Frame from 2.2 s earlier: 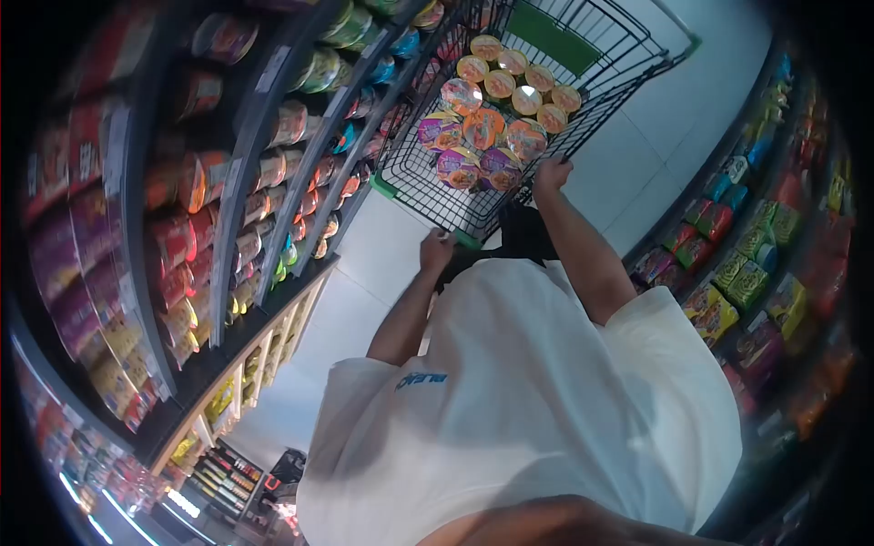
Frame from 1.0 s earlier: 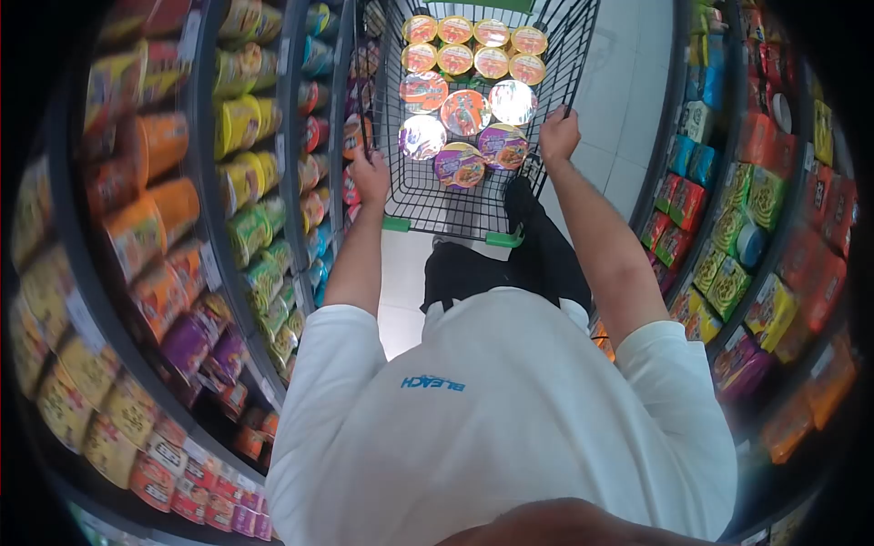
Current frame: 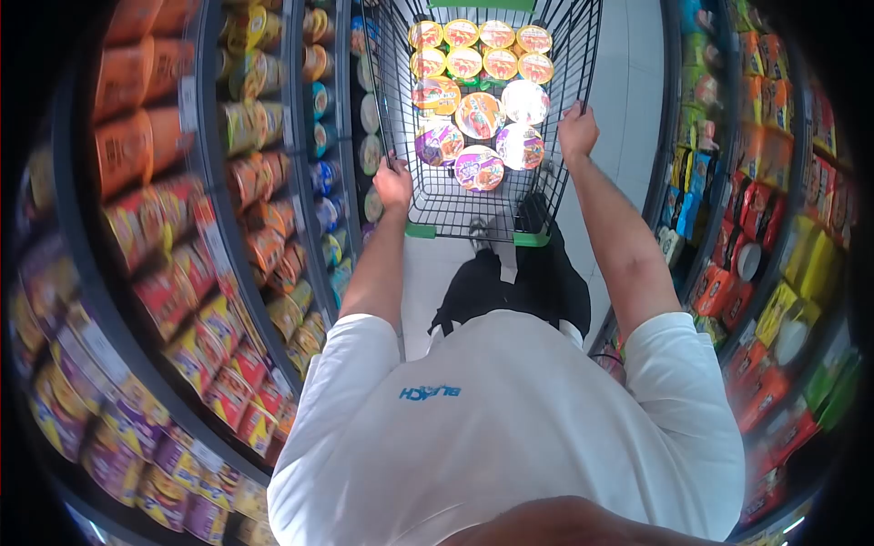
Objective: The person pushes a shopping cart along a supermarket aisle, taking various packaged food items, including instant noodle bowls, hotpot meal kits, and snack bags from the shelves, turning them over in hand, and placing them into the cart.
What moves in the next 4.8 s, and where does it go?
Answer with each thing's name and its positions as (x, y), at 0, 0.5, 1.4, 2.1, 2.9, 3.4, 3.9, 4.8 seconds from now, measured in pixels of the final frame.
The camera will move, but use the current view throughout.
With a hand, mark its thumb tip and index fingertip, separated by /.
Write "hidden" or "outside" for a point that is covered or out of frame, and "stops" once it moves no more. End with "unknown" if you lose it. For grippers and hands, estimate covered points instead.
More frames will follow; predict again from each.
wire shopping cart with green trim: (481, 102) outside hidden hidden hidden hidden hidden hidden
left hand: (397, 164)/(396, 155) (393, 7)/(392, 7) unknown
right hand: (577, 104)/(575, 109) outside unknown

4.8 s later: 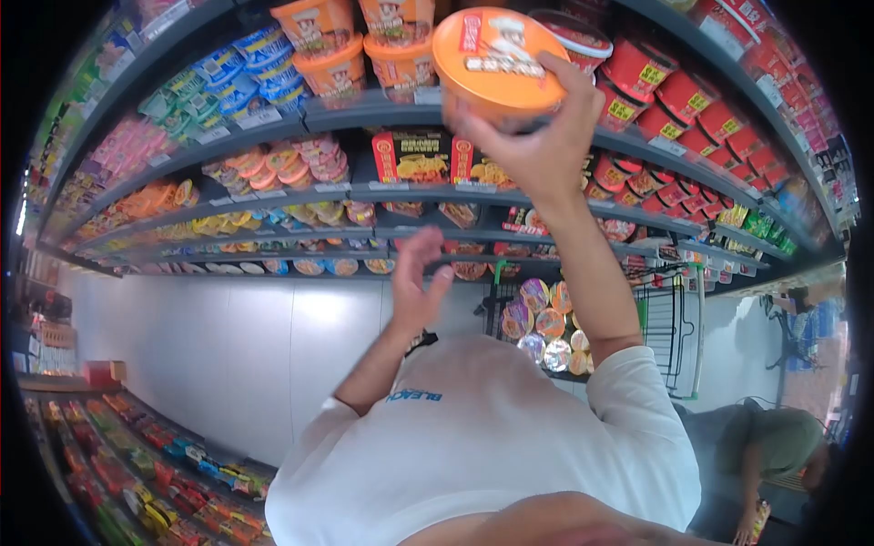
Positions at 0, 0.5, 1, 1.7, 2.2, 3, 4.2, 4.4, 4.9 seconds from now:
orange instant noodle cup: (500, 74) (440, 254) (517, 233) (533, 284) (512, 314) (516, 283) (506, 287) stops
left hand: (448, 268)/(429, 230) (449, 224)/(510, 221) (492, 216)/(496, 201) (544, 349)/(521, 254) (496, 339)/(516, 280) (416, 355)/(411, 331) (409, 363)/(404, 343) unknown
right hand: (481, 109)/(549, 57) (532, 307)/(530, 241) (556, 253)/(559, 216) (521, 311)/(581, 256) (524, 350)/(552, 282) (510, 292)/(527, 272) (501, 302)/(510, 286) (500, 300)/(512, 284) (505, 304)/(515, 295)

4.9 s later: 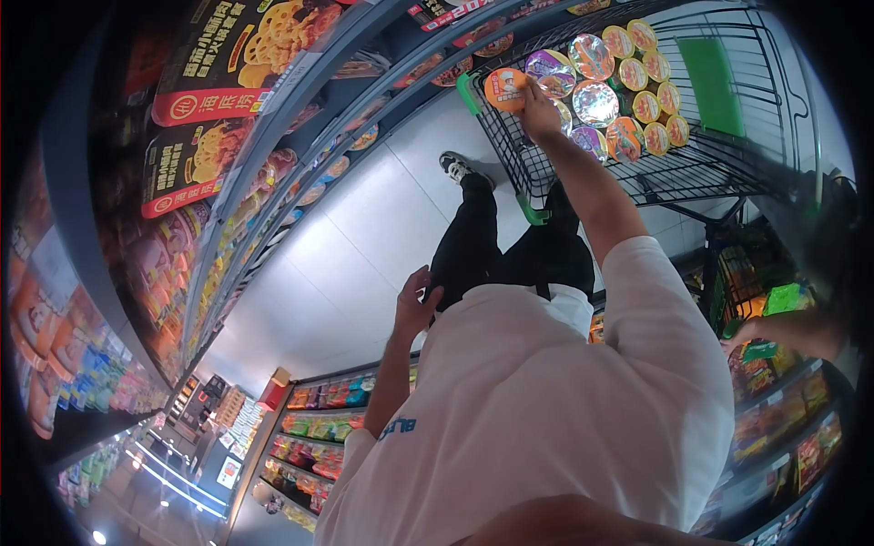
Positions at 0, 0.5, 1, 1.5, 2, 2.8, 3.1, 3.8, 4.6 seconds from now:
orange instant noodle cup: hidden hidden hidden hidden hidden hidden hidden (282, 473) (687, 314)
left hand: (440, 290)/(426, 267) (438, 288)/(424, 266) (437, 277)/(424, 253) (435, 280)/(421, 259) (153, 353)/(118, 368) unknown
right hand: (517, 110)/(524, 91) (519, 109)/(538, 87) (519, 107)/(531, 90) (520, 107)/(532, 98) (521, 206)/(518, 184) unknown

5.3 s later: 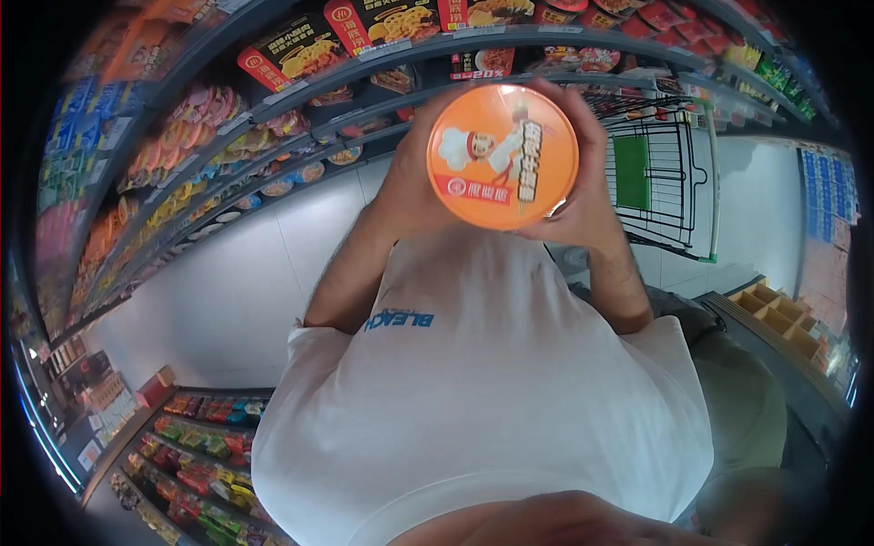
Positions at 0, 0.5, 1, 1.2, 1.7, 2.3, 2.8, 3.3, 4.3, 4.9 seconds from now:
wire shopping cart with green trim: (601, 171) (601, 171) (601, 171) (601, 171) (601, 171) (601, 171) (601, 171) (601, 171) (601, 171) (678, 196)
orange instant noodle cup: (503, 156) (515, 166) (487, 201) (481, 205) stops
left hand: (498, 201)/(472, 97) (471, 182)/(465, 137) (421, 218)/(410, 190) (414, 222)/(401, 195) (402, 232)/(391, 207) (402, 221)/(396, 196) unknown
right hand: (504, 229)/(568, 102) (501, 188)/(523, 135) (477, 206)/(493, 180) (473, 212)/(487, 186) (475, 213)/(482, 185) (473, 210)/(481, 188) (473, 215)/(481, 189) (476, 202)/(493, 188) (539, 198)/(548, 196) (583, 230)/(586, 230)

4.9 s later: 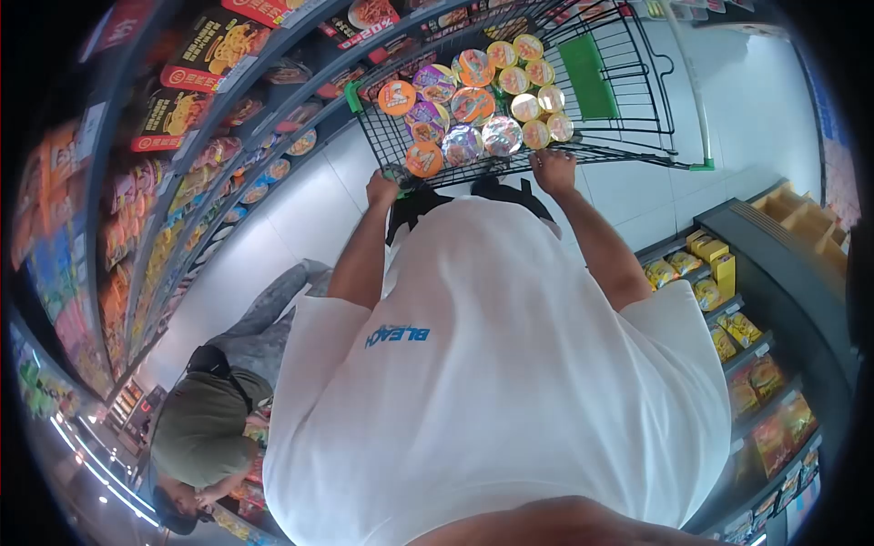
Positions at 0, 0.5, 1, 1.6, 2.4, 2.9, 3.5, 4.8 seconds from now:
wire shopping cart with green trim: (512, 98) (508, 99) (518, 102) (578, 85) (611, 72) (628, 59) (666, 65) (677, 65)
left hand: (390, 175)/(378, 166) (390, 184)/(381, 167) (395, 177)/(386, 167) (435, 173)/(412, 166) (498, 155)/(457, 147) (514, 144)/(474, 137) (534, 139)/(498, 130) (532, 152)/(525, 160)
right hand: (534, 157)/(540, 156) (562, 195)/(586, 184) (581, 219)/(604, 230) (678, 136)/(679, 144) (699, 130)/(698, 132) (713, 128)/(710, 130) (723, 127)/(722, 130) (741, 83)/(762, 83)

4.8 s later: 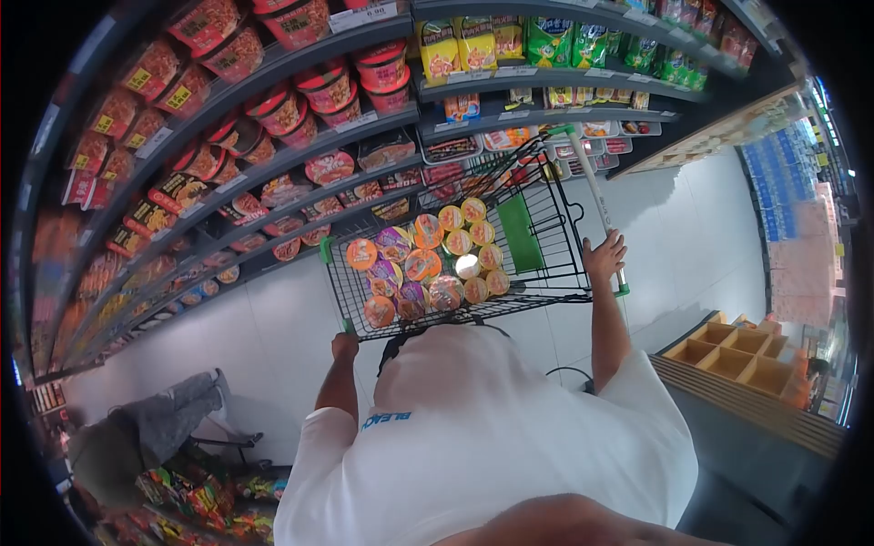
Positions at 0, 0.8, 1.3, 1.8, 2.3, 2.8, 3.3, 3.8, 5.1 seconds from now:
wire shopping cart with green trim: (462, 253) (491, 233) (537, 220) (559, 216) (582, 218) (610, 215) stops
orange and blue sausage pack: hidden outside outside outside outside outside (561, 142) (522, 187) (510, 201)
left hand: (352, 334)/(349, 340) (375, 308)/(371, 317) (412, 300)/(402, 304) (449, 307)/(440, 299) (464, 297)/(452, 292) (494, 258)/(477, 246) (641, 170)/(619, 143) (586, 166)/(633, 157) (593, 186)/(612, 186)
right hand: (586, 242)/(617, 232) (569, 279)/(591, 270) (581, 284)/(590, 269) (611, 254)/(614, 235) outside outside (667, 136)/(652, 118) (650, 247)/(638, 195) (636, 273)/(639, 249)

